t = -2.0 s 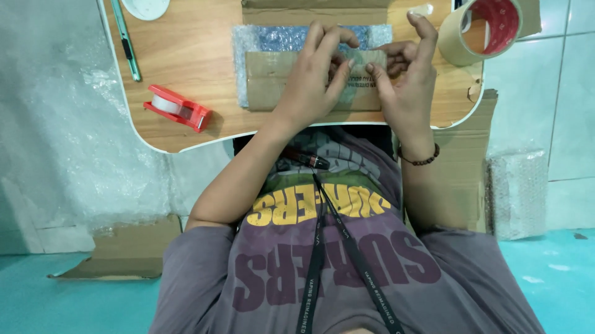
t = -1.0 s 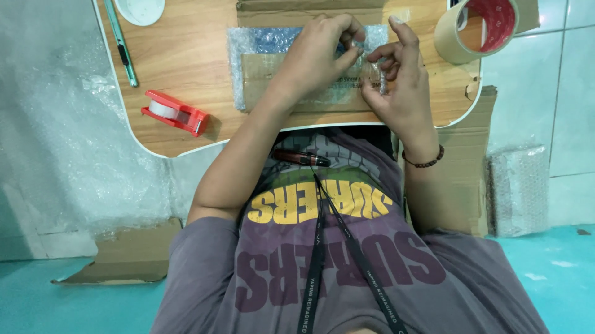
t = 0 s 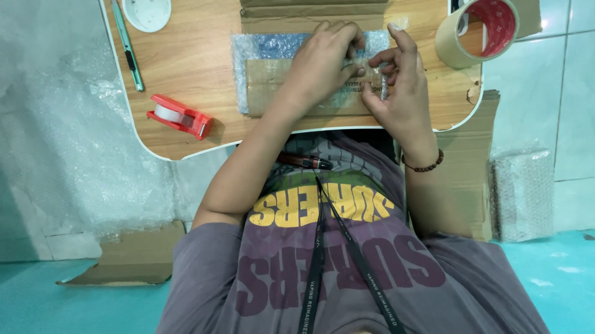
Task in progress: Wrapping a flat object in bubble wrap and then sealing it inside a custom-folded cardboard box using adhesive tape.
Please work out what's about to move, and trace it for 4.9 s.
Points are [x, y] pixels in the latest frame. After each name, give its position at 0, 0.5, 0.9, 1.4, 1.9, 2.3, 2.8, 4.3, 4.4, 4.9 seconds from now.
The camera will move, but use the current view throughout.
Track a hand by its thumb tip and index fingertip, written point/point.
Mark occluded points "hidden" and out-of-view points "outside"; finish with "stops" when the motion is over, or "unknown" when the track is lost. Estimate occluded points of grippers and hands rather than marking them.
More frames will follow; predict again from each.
brown cardboard sheet: [314, 69] [314, 67] [311, 69] [300, 75] [300, 75] [300, 75] [328, 63] [327, 69] stops
bubble-wrapped flat blue item: [311, 59] [311, 58] [307, 58] [296, 58] [296, 58] [296, 58] [323, 47] [322, 56] stops
small piece of clear tape: [399, 24] [398, 24] [394, 24] [361, 48] [326, 74] [295, 96] [310, 62] [275, 68] stops
left hand: [355, 71]/[355, 46] [358, 71]/[349, 41] [355, 45]/[344, 17] [329, 116]/[327, 89] [300, 133]/[297, 130] [292, 117]/[297, 104] [290, 81]/[261, 52] [265, 102]/[262, 72] [264, 106]/[262, 76] [267, 103]/[265, 95]
right hand: [365, 83]/[393, 25] [366, 84]/[392, 28] [364, 81]/[387, 26] [342, 136]/[344, 118] [318, 143]/[314, 97] [301, 118]/[304, 90] [311, 69]/[311, 62] [277, 69]/[279, 67] stops

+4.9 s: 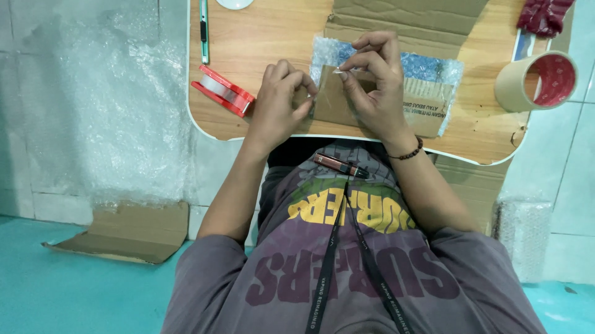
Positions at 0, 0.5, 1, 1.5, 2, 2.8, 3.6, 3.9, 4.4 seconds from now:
small piece of clear tape: [338, 71] [344, 64] [342, 62] hidden hidden [346, 59] [342, 62] [340, 64] hidden
left hand: [310, 103]/[311, 96] [310, 111]/[315, 96] [309, 104]/[319, 51] [308, 102]/[327, 36] [325, 89]/[331, 52] stops
right hand: [339, 71]/[342, 72] [342, 65]/[345, 64] [339, 66]/[341, 63] [328, 67]/[348, 31] [333, 64]/[348, 43] [350, 60]/[352, 55] [345, 68]/[347, 57] [341, 72]/[345, 59] [339, 69]/[364, 36]

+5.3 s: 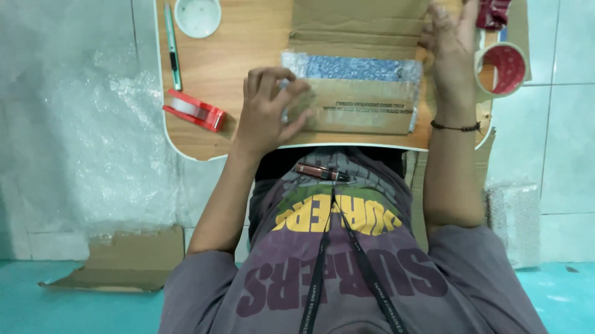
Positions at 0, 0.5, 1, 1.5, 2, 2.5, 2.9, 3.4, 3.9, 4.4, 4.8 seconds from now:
brown cardboard sheet: [355, 80] [351, 88] [349, 90] [347, 93] [350, 89] [350, 93] [348, 94] stops
bubble-wrapped flat blue item: [351, 74] [284, 76] [278, 77] [279, 80] [282, 87] [282, 92] [281, 91] [282, 91] [282, 89] [282, 86] [280, 67]
left hand: [310, 112]/[308, 89] [332, 133]/[323, 106] [339, 135]/[335, 101] [339, 133]/[332, 88] [351, 130]/[344, 79] [348, 132]/[347, 91] [354, 130]/[341, 56] [355, 128]/[341, 56] [357, 129]/[336, 60] [357, 129]/[328, 61] [350, 126]/[310, 61]
right hand: [441, 14]/outside [371, 134]/[385, 110] [367, 133]/[377, 100] [352, 136]/[373, 82] [355, 131]/[371, 83] [356, 135]/[368, 82] [358, 128]/[368, 80] [358, 135]/[360, 53] [359, 132]/[360, 56] [361, 135]/[362, 57] [362, 134]/[365, 56]

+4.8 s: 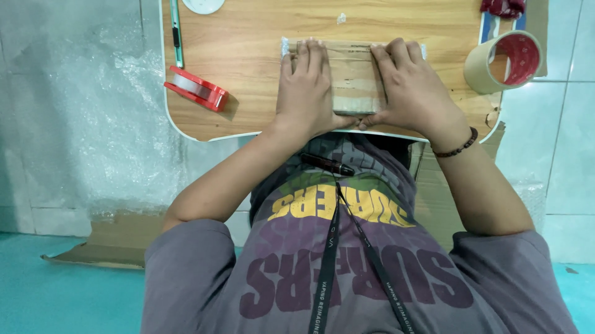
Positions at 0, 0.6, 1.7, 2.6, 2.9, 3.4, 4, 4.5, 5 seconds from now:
brown cardboard sheet: [354, 79] [351, 81] [352, 80] [350, 67] [349, 60] stops
bubble-wrapped flat blue item: [284, 50] [282, 55] [285, 57] [281, 69] stops
large packing tape roll with red core: [503, 62] [503, 62] [503, 62] [503, 62] [503, 62] [502, 75] [446, 96] [426, 87] [392, 67]
left hand: [356, 117]/[317, 46] [357, 108]/[312, 45] [347, 119]/[350, 74] [346, 104]/[347, 82] [346, 104]/[345, 83] [346, 103]/[345, 88] stops
right hand: [367, 126]/[376, 43] [363, 120]/[396, 44] [365, 115]/[374, 90] [375, 97]/[383, 93] [386, 103]/[389, 90] [468, 100]/[516, 43] [423, 135]/[451, 78] [410, 126]/[433, 85] [383, 104]/[405, 56]

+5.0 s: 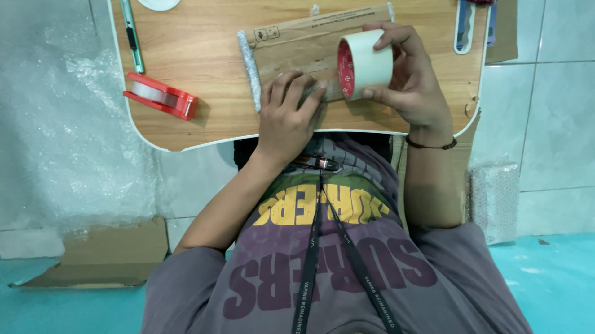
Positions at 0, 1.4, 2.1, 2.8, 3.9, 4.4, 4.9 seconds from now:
left hand: [324, 99]/[321, 85] [372, 51]/[373, 30] [376, 59]/[377, 35] [377, 43]/[370, 41] [370, 69]/[388, 43] [362, 73]/[385, 38] [367, 70]/[381, 47]
right hand: [362, 100]/[380, 50] [355, 94]/[353, 60] [352, 98]/[356, 80] [347, 102]/[357, 81] [347, 100]/[349, 71] stops

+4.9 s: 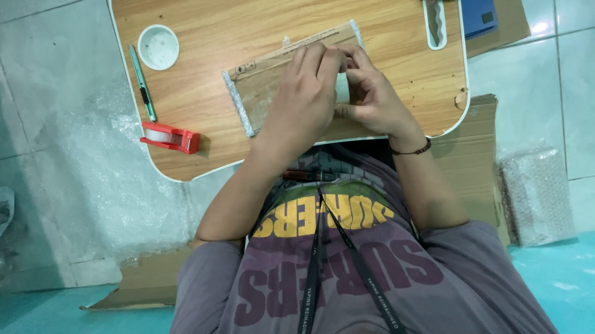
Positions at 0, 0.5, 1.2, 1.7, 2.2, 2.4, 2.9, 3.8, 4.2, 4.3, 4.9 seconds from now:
large packing tape roll with red core: [329, 80] [329, 80] [331, 80] [332, 79] [331, 78] [330, 78] [331, 77] [332, 78] [331, 78] [334, 75] [357, 125]
left hand: [333, 86]/[339, 65] [345, 72]/[342, 63] [341, 82]/[345, 77] [343, 83]/[346, 53] [340, 73]/[345, 57] [343, 80]/[349, 52] [338, 80]/[344, 59] [335, 78]/[340, 61] [339, 75]/[340, 61] [341, 73]/[339, 58] [330, 79]/[330, 75]
right hand: [325, 114]/[325, 92] [327, 113]/[327, 93] [327, 115]/[321, 86] [329, 105]/[328, 92] [327, 111]/[329, 92] [326, 113]/[323, 81] [327, 114]/[323, 75] [327, 115]/[324, 88] [326, 107]/[320, 79] [329, 97]/[322, 78] [324, 144]/[346, 111]

